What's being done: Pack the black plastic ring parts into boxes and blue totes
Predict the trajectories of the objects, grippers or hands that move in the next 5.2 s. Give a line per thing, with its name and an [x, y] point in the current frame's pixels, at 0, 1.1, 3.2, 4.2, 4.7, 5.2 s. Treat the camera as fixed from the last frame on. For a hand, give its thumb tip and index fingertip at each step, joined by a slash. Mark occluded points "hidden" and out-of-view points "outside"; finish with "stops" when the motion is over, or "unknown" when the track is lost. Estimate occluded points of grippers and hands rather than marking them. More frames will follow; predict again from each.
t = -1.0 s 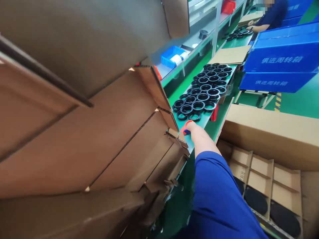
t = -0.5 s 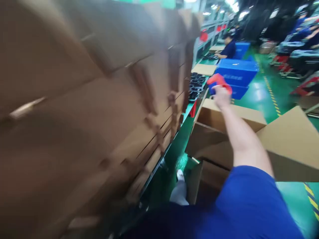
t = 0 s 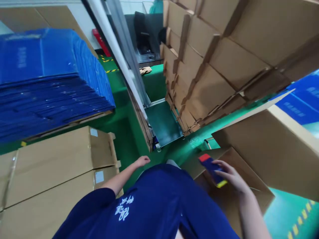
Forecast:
red and blue tape dispenser: [213, 170] [172, 126] stops
brown cardboard box: [141, 123] [141, 123] [131, 113] [137, 171] outside outside
right hand: [216, 169]/[214, 162] [145, 141]/[150, 131] [134, 132]/[137, 125] [175, 238]/[172, 224] outside outside

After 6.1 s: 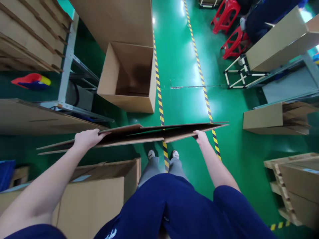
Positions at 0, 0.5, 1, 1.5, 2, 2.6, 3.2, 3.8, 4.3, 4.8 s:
red and blue tape dispenser: [32, 82] [32, 82] [32, 82] [32, 82] [32, 82] [32, 82] [26, 85] [68, 93] [133, 112] [125, 124]
brown cardboard box: [145, 135] [171, 132] [165, 139] [165, 142] [167, 131] [158, 127] [149, 128] [154, 129] [155, 128] [156, 126]
left hand: [109, 133]/[98, 137] [127, 127]/[121, 128] [158, 135]/[153, 130] [150, 181]/[149, 169] [155, 131]/[153, 131] [149, 121]/[144, 117] [153, 123]/[149, 117] [150, 121]/[147, 115] unknown
right hand: [192, 131]/[196, 131] [209, 128]/[205, 124] [167, 135]/[167, 126] [162, 142]/[156, 140] unknown

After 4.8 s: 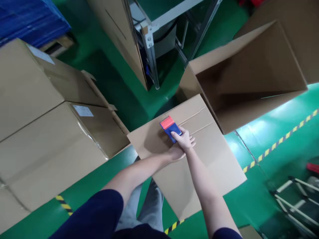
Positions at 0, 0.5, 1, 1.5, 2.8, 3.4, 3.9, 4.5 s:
red and blue tape dispenser: [171, 129] [172, 130] [176, 139] [174, 137] [215, 201] [218, 216] [213, 211] [231, 234]
brown cardboard box: [185, 154] [183, 151] [181, 150] [186, 148] [210, 165] [217, 170] [212, 166] [237, 196]
left hand: [186, 150]/[190, 148] [171, 115]/[167, 118] [161, 103]/[160, 105] [167, 109]/[163, 117] [200, 156]/[202, 143] [209, 182]/[212, 177] [201, 204]/[198, 195] [251, 234]/[235, 220]
right hand: [171, 133]/[174, 134] [170, 132]/[173, 134] [176, 140]/[179, 145] [174, 138]/[178, 145] [212, 200]/[212, 199] [217, 218]/[215, 214] [210, 209]/[207, 208] [229, 237]/[218, 231]

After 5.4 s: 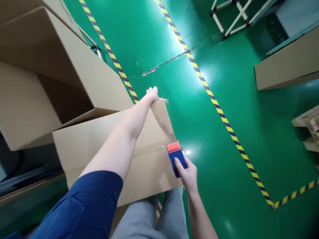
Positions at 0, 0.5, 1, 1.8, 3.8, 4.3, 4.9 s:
red and blue tape dispenser: [177, 158] [188, 169] [193, 197] [221, 191] [188, 233] [182, 227] [186, 219]
brown cardboard box: [120, 154] [125, 148] [140, 145] [164, 147] hidden [154, 151] [149, 153]
left hand: [167, 98]/[160, 94] [164, 98]/[163, 100] [164, 98]/[160, 92] [213, 162]/[211, 162] unknown
right hand: [176, 160]/[176, 163] [186, 174]/[187, 177] [193, 201]/[194, 202] [223, 199]/[219, 196] outside/[191, 238] [174, 219]/[180, 225] [177, 217]/[188, 215]

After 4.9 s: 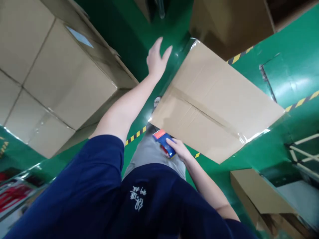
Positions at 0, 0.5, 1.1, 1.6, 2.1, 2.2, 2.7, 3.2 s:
red and blue tape dispenser: [165, 143] [182, 115] [184, 111] stops
brown cardboard box: [212, 103] [209, 111] [193, 112] [193, 110] [200, 104] [198, 105] [208, 103] [215, 117]
left hand: [170, 53]/[164, 41] [152, 124]/[151, 124] [155, 117]/[154, 116] [153, 117]/[153, 115] [154, 114]/[156, 110] unknown
right hand: [166, 137]/[165, 143] [188, 107]/[190, 106] [188, 44]/[190, 52] [190, 47]/[193, 49] [153, 115]/[158, 108] [149, 115]/[150, 110] [201, 128]/[196, 126] [219, 152]/[214, 149]

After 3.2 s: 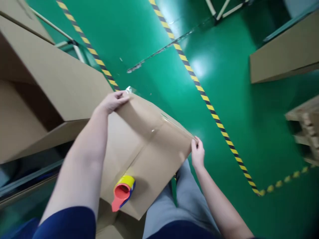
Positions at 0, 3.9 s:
brown cardboard box: [142, 153] [124, 238]
left hand: [128, 98]/[127, 94] outside/[164, 232]

